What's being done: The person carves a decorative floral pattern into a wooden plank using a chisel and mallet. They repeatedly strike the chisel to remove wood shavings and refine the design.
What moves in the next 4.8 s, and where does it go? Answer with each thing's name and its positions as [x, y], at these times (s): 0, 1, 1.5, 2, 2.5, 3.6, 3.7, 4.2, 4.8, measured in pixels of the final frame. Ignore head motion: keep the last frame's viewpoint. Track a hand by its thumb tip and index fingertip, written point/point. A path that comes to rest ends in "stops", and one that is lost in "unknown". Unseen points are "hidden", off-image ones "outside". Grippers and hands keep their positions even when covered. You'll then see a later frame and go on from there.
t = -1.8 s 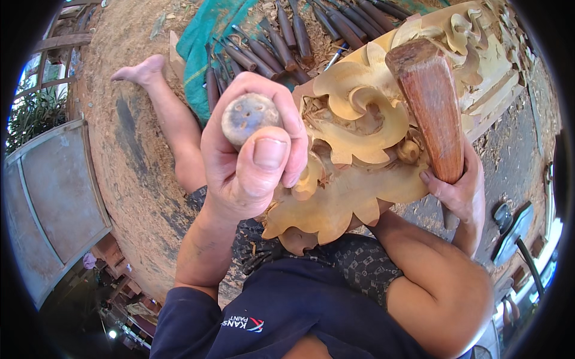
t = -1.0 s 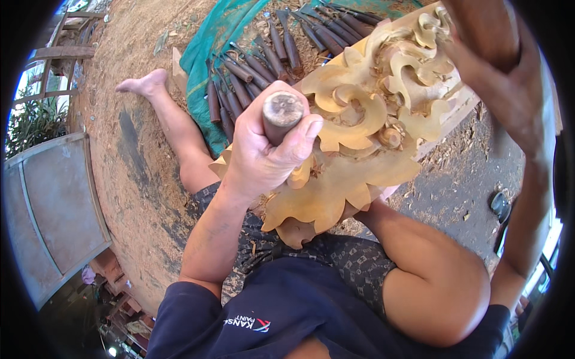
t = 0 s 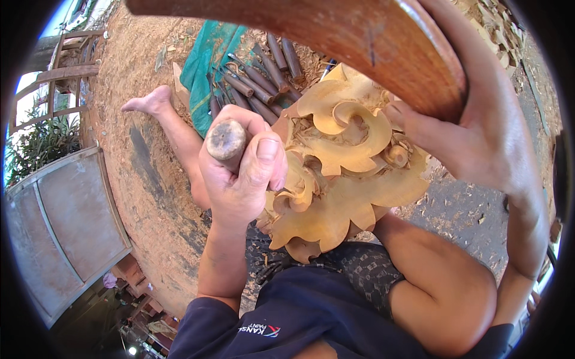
wooden mallet: [350, 40] [256, 121] [307, 36] [435, 17] [258, 123] [311, 101] [317, 92] [457, 56] [307, 72]
chisel with worn wooden handle: [228, 145] [246, 170] [194, 158] [223, 150] [238, 179] [260, 165] [260, 161] [265, 143] [266, 153]
left hand: [269, 137]/[261, 135] [285, 156]/[273, 158] [140, 164]/[175, 126] [260, 149]/[247, 138] [257, 147]/[248, 147] [300, 160]/[277, 156] [306, 159]/[283, 155] [317, 150]/[294, 147] [307, 137]/[289, 135]
right hand: [438, 114]/[444, 62] [366, 92]/[325, 42] [383, 103]/[376, 50] [429, 75]/[423, 13] [370, 90]/[310, 17] [413, 93]/[388, 15] [414, 95]/[389, 18] [423, 96]/[389, 9] [403, 119]/[372, 48]

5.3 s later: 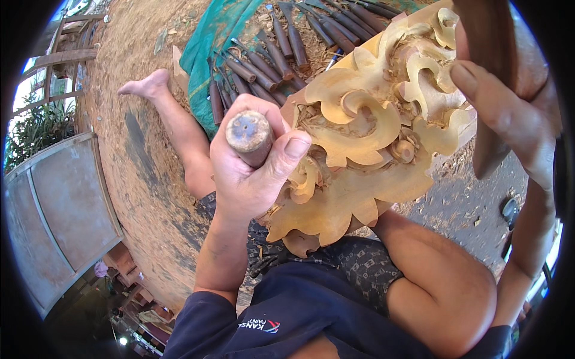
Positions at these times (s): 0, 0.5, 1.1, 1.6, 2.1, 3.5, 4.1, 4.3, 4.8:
wooden mallet: [490, 49] [304, 104] [526, 173] [443, 257] [452, 248] [456, 250] hidden hidden hidden
chisel with worn wooden handle: [251, 139] [239, 163] [278, 211] [236, 121] hidden hidden hidden hidden hidden
narrow-bladed chisel: hidden hidden hidden hidden hidden [258, 75] [343, 265] [338, 269] [330, 271]
left hand: [302, 134]/[275, 124] [259, 123]/[242, 126] [283, 219]/[274, 201] [233, 132]/[229, 117] [285, 73]/[290, 66] [252, 81]/[260, 61] [347, 318]/[367, 297] [335, 327]/[358, 301] [317, 330]/[346, 302]
right hand: [472, 108]/[467, 23] [409, 133]/[360, 54] [495, 209]/[515, 193] [461, 280]/[472, 255] [461, 276]/[473, 244] [467, 277]/[483, 252] [525, 254]/[538, 247] [528, 254]/[544, 247] [526, 245]/[543, 238]

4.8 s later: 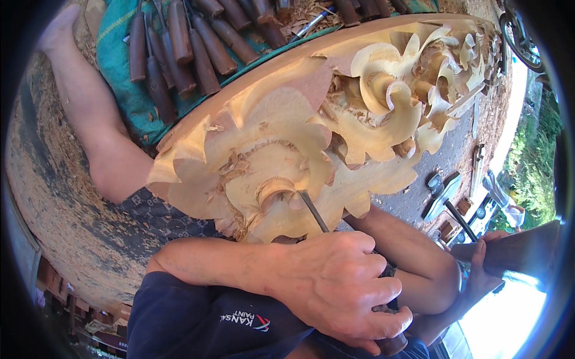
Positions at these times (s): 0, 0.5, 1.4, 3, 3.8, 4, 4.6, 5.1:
wooden mallet: [517, 256] [491, 299] [514, 280] hidden [503, 185] [497, 174] [514, 188] [446, 220]
narrow-bladed chisel: [355, 283] [372, 276] [383, 270] [414, 201] [414, 289] [428, 266] [400, 220] [337, 226]
left hand: [367, 340]/[400, 310] [388, 347]/[416, 313] [404, 308]/[428, 304] [428, 235]/[442, 191] [433, 307]/[419, 235] [443, 288]/[422, 216] [425, 223]/[409, 199] [384, 207]/[389, 153]
right hand: [490, 237]/[503, 236] [480, 256]/[498, 256] [484, 251]/[514, 238] unknown

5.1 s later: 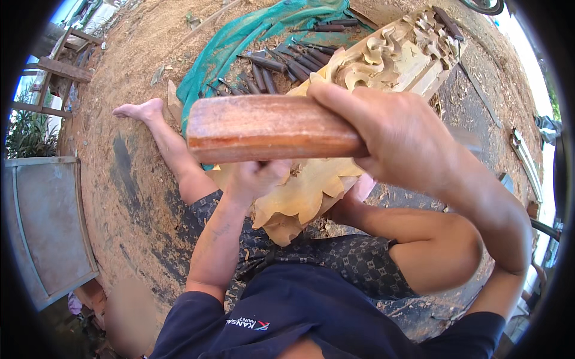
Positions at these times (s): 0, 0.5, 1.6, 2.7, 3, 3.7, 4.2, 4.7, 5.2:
wooden mallet: [287, 128] [505, 110] [496, 162] [338, 158] [351, 141] [382, 172] [390, 233] [402, 228] [402, 230]
narrow-bladed chisel: [262, 164] [342, 205] [299, 150] hidden hidden [125, 143] hidden hidden hidden
left hand: [282, 149]/[277, 128] [345, 212]/[350, 165] [305, 159]/[294, 132] [297, 176]/[285, 142] [263, 132]/[269, 127] [106, 140]/[110, 120] [239, 137]/[245, 131] [247, 127]/[257, 113] [221, 147]/[224, 133]
right hand: [366, 125]/[340, 74] [462, 150]/[471, 129] [450, 161]/[457, 142] [393, 167]/[384, 121] [379, 173]/[370, 123] [420, 205]/[417, 156] [417, 235]/[415, 217] [425, 241]/[424, 215] [433, 243]/[425, 211]

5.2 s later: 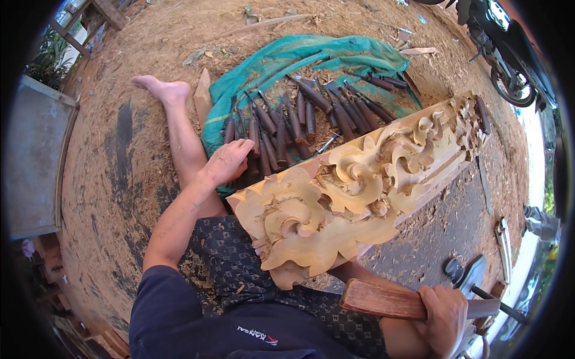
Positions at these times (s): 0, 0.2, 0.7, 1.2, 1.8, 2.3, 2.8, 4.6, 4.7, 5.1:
wooden mallet: [400, 302] [403, 302] [409, 292] [407, 295] [417, 289] [421, 294] [423, 292] [457, 260] [457, 259] [450, 245]
left hand: [242, 160]/[250, 148] [243, 162]/[255, 148] [250, 162]/[258, 159] [246, 165]/[257, 158] [250, 155]/[257, 151] [268, 154]/[283, 134] [267, 154]/[285, 132] [399, 252]/[400, 233] [400, 253]/[402, 232] [401, 251]/[405, 229]
right hand: [421, 318]/[424, 292] [416, 317]/[426, 294] [418, 313]/[431, 287] [418, 314]/[430, 289] [426, 316]/[444, 292] [429, 320]/[444, 298] [430, 318]/[445, 298] [424, 264]/[439, 248] [425, 263]/[442, 246] [417, 256]/[444, 235]

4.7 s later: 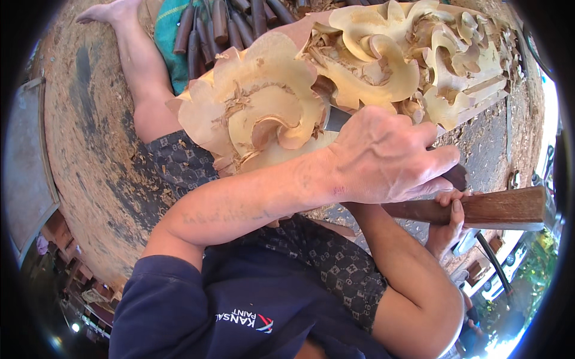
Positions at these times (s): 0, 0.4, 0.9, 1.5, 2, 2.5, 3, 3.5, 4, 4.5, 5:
wooden mallet: [485, 209] [484, 189] [491, 182] [510, 201] [496, 192] [503, 185] [498, 160] [499, 152] [516, 164] [518, 154] [515, 146]
wide-bladed chisel: [400, 151] [410, 148] [388, 150] [410, 147] [420, 135] [419, 124] [414, 113] [411, 109] [422, 126] [417, 105] [406, 90]
left hand: [432, 187]/[439, 157] [436, 187]/[448, 155] [432, 183]/[433, 152] [444, 185]/[452, 157] [454, 175]/[454, 141] [456, 154]/[462, 117] [445, 143]/[455, 104] [447, 138]/[452, 98] [462, 161]/[468, 131] [460, 136]/[465, 85] [455, 118]/[455, 70]
right hand: [450, 201]/[469, 183] [443, 190]/[478, 172] [450, 179]/[456, 174] [473, 192]/[483, 179] [458, 173]/[471, 158] [462, 180]/[471, 173] [452, 173]/[462, 165] [450, 168]/[456, 165] [470, 170]/[485, 150] [465, 171]/[479, 158] [464, 170]/[470, 166]

